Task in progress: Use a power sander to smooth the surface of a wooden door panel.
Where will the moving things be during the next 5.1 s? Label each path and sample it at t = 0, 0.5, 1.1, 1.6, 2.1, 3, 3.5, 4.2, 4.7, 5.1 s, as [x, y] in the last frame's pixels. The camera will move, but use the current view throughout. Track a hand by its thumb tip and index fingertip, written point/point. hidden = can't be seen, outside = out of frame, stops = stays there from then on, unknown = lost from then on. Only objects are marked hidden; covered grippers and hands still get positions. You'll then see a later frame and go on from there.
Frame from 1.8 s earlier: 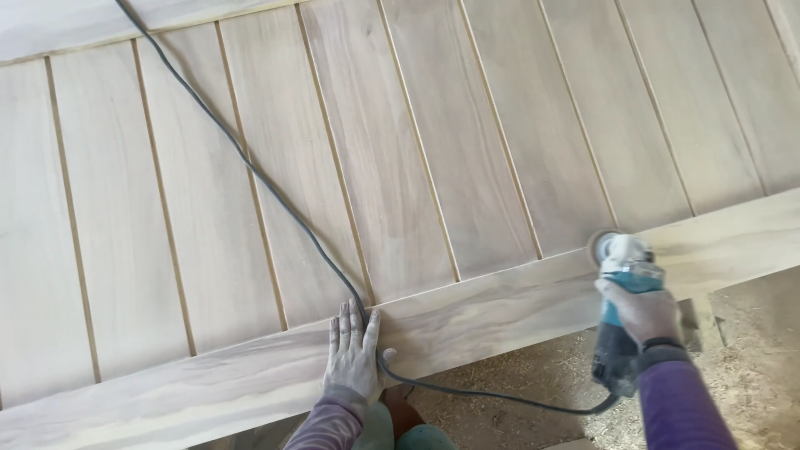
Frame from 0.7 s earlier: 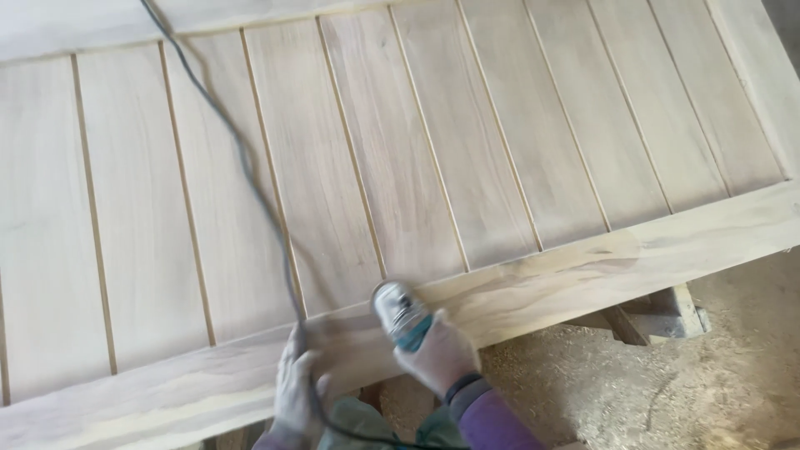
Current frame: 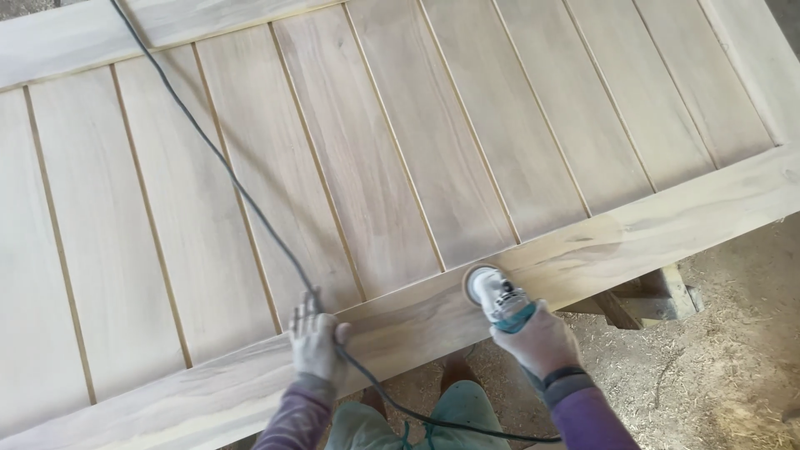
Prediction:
teal and silver power sander: [510, 310] [555, 293] [592, 276] [474, 315] [314, 393] [559, 323] [628, 271] [479, 303] [411, 407] [583, 308]
dark power cord: [290, 256] [284, 275] [304, 270] [268, 280] [199, 314] [389, 267] [384, 267] [344, 274] [262, 318] [375, 277]
left hand: [346, 320]/[335, 328] [353, 351]/[339, 358] [365, 344]/[351, 349] [319, 356]/[311, 359] [234, 398]/[235, 384] [452, 347]/[445, 320] [450, 343]/[444, 317] [408, 356]/[399, 341] [316, 429]/[314, 406] [449, 344]/[437, 335]
right hand: [495, 332]/[527, 317] [534, 307]/[555, 298] [570, 287]/[582, 274] [455, 336]/[477, 315] [330, 420]/[350, 376] [550, 350]/[572, 329] [609, 287]/[614, 273] [474, 328]/[490, 314] [425, 439]/[444, 402] [577, 333]/[596, 316]

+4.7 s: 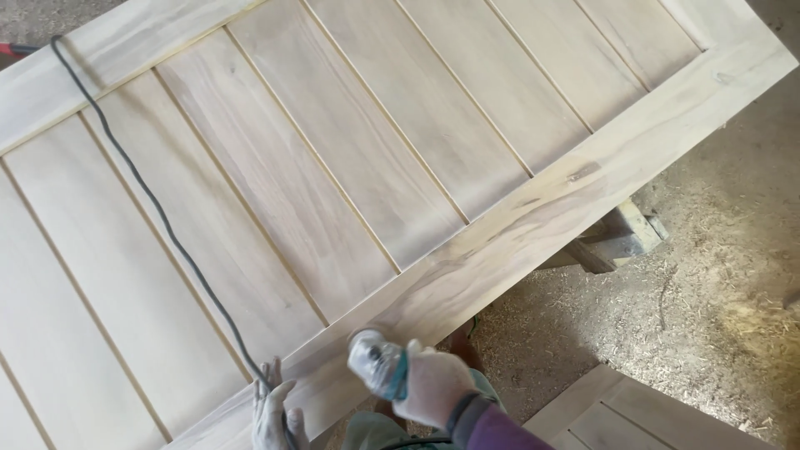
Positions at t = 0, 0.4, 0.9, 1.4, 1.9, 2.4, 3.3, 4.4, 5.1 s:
teal and silver power sander: [385, 368] [544, 248] [617, 164] [550, 247] [477, 320] [318, 429] [557, 301] [387, 351] [551, 173]
dark power cord: [220, 306] [331, 249] [355, 242] [346, 226] [233, 276] [165, 336] [283, 275] [261, 273] [460, 148]
left hand: [290, 402]/[290, 382] [414, 303]/[403, 296] [439, 281]/[425, 279] [415, 283]/[407, 282] [297, 366]/[298, 350] [213, 429]/[222, 402] [362, 347]/[341, 321] [328, 362]/[324, 333] [570, 223]/[545, 207]
right hand: [402, 395]/[417, 358] [540, 273]/[558, 254] [599, 173]/[609, 171] [537, 265]/[563, 251] [462, 343]/[497, 320] outside/[355, 397] [536, 321]/[546, 307] [404, 375]/[422, 334] [561, 193]/[573, 174]

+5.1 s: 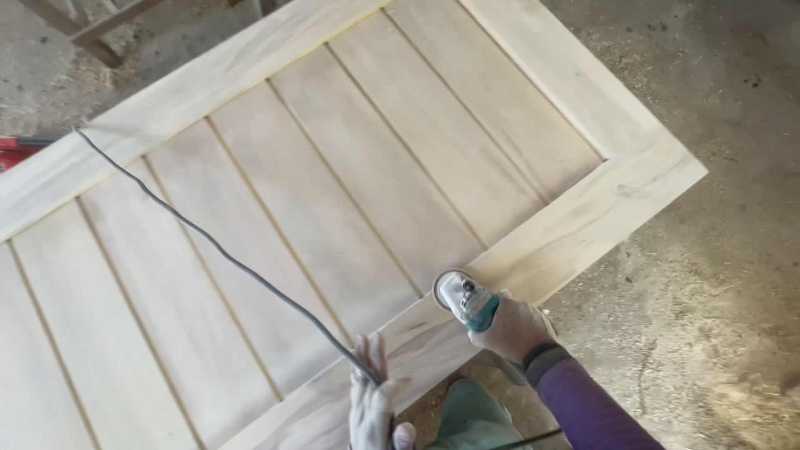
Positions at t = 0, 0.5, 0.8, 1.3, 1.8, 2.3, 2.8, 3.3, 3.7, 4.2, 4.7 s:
teal and silver power sander: [472, 306] [586, 243] [635, 213] [592, 255] [486, 328] [375, 425] [504, 372] [583, 354] [667, 315] [638, 314] [557, 326]
dark power cord: [306, 314] [318, 329] [332, 333] [359, 297] [309, 356] [234, 404] [332, 347] [347, 331] [329, 354] [340, 353] [355, 323]
left hand: [400, 420]/[406, 378] [422, 407]/[398, 375] [434, 402]/[409, 371] [455, 371]/[433, 341] [380, 443]/[358, 411] outside [415, 427]/[392, 395] [442, 392]/[411, 360] [426, 409]/[395, 378] [428, 406]/[398, 377] [445, 374]/[414, 348]
right hand: [477, 332]/[498, 308] [576, 269]/[583, 249] [615, 228]/[636, 225] [573, 273]/[583, 261] [474, 356]/[502, 330] outside/[405, 412] [506, 406]/[530, 366] [574, 381]/[584, 361] [642, 319]/[657, 312] [614, 327]/[623, 312] [538, 350]/[554, 327]

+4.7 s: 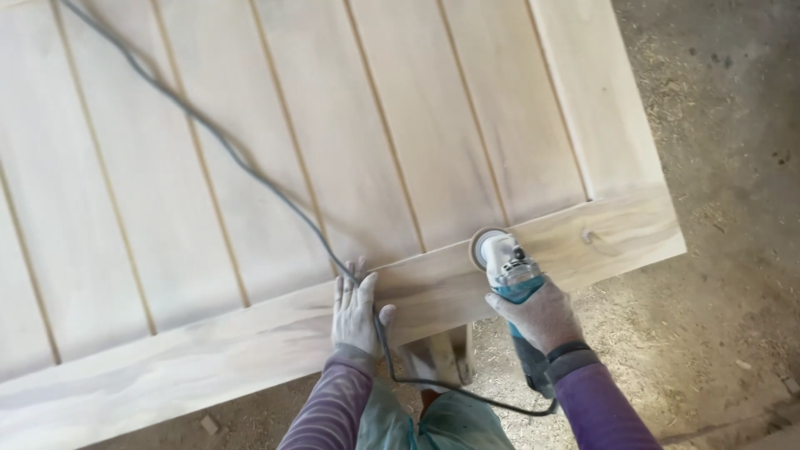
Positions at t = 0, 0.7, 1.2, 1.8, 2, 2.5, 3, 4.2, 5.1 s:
teal and silver power sander: [515, 281] [334, 295] [423, 324] [570, 314] [597, 300] [673, 284] [620, 311] [636, 291] [501, 311]
dark power cord: [318, 234] [159, 300] [239, 274] [335, 250] [328, 259] [330, 271] [327, 267] [323, 278] [331, 268]
left hand: [394, 301]/[371, 272] [217, 378]/[207, 351] [309, 350]/[291, 321] [410, 316]/[393, 286] [403, 322]/[383, 294] [401, 328]/[380, 301] [398, 328]/[380, 302] [393, 330]/[373, 307] [403, 327]/[383, 301]
right hand: [490, 299]/[513, 283] [325, 324]/[354, 297] [412, 357]/[436, 333] [550, 333]/[567, 311] [571, 314]/[585, 290] [649, 277]/[666, 288] [594, 312]/[606, 309] [611, 298]/[615, 293] [491, 332]/[507, 319]

